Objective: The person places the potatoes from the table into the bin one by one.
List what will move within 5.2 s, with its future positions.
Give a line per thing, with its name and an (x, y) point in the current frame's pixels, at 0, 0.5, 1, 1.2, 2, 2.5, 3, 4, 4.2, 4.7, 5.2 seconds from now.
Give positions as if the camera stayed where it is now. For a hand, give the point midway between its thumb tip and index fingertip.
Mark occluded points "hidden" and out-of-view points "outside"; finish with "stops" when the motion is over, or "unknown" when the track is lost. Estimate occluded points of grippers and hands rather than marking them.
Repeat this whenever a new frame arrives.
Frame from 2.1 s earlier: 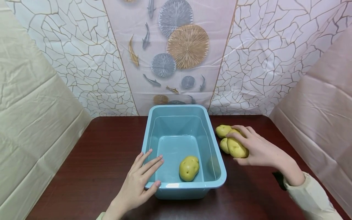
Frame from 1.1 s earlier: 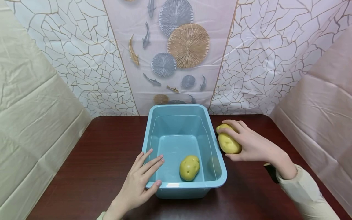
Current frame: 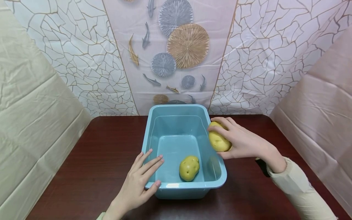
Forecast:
yellow potato: (219, 137) (215, 136) (211, 135) (210, 134) (203, 128) (199, 123) (197, 120) (193, 120) (193, 120) (187, 141) (187, 141)
right hand: (216, 142) (212, 141) (208, 140) (206, 139) (200, 134) (197, 128) (195, 126) (192, 126) (191, 126) (190, 123) (194, 125)

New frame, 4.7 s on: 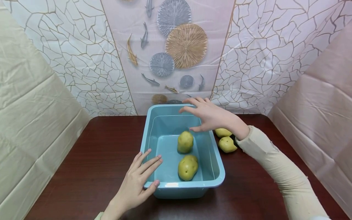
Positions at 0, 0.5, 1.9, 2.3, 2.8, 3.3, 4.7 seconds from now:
left hand: (165, 168) (165, 168) (165, 167) (165, 167) (165, 168) (167, 168) (173, 168)
right hand: (189, 122) (193, 125) (203, 132) (205, 132) (207, 132) (213, 131) (223, 135)

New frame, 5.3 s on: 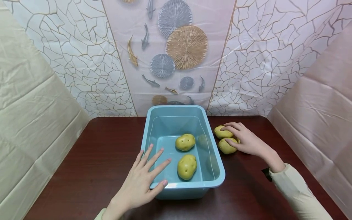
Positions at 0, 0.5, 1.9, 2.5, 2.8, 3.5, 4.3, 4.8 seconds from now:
right hand: (227, 135) (228, 135) (230, 138) (229, 140) (229, 141) (229, 142) (228, 143) (227, 145)

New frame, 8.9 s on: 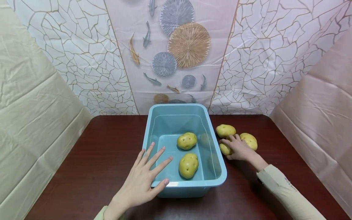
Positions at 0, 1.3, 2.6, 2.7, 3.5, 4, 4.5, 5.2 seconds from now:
yellow potato: (227, 148) (232, 144) (235, 140) (235, 140) (234, 138) (234, 137) (233, 136) (230, 138)
right hand: (225, 148) (230, 145) (233, 141) (233, 141) (232, 140) (232, 140) (231, 139) (228, 141)

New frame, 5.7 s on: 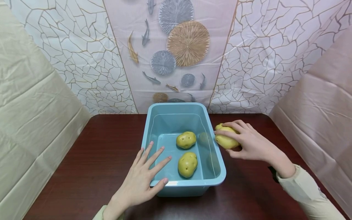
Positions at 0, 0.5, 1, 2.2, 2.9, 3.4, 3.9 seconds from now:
yellow potato: (227, 138) (224, 137) (220, 137) (209, 135) (202, 131) (197, 129) (193, 129)
right hand: (224, 141) (220, 142) (217, 142) (207, 140) (200, 136) (196, 135) (192, 135)

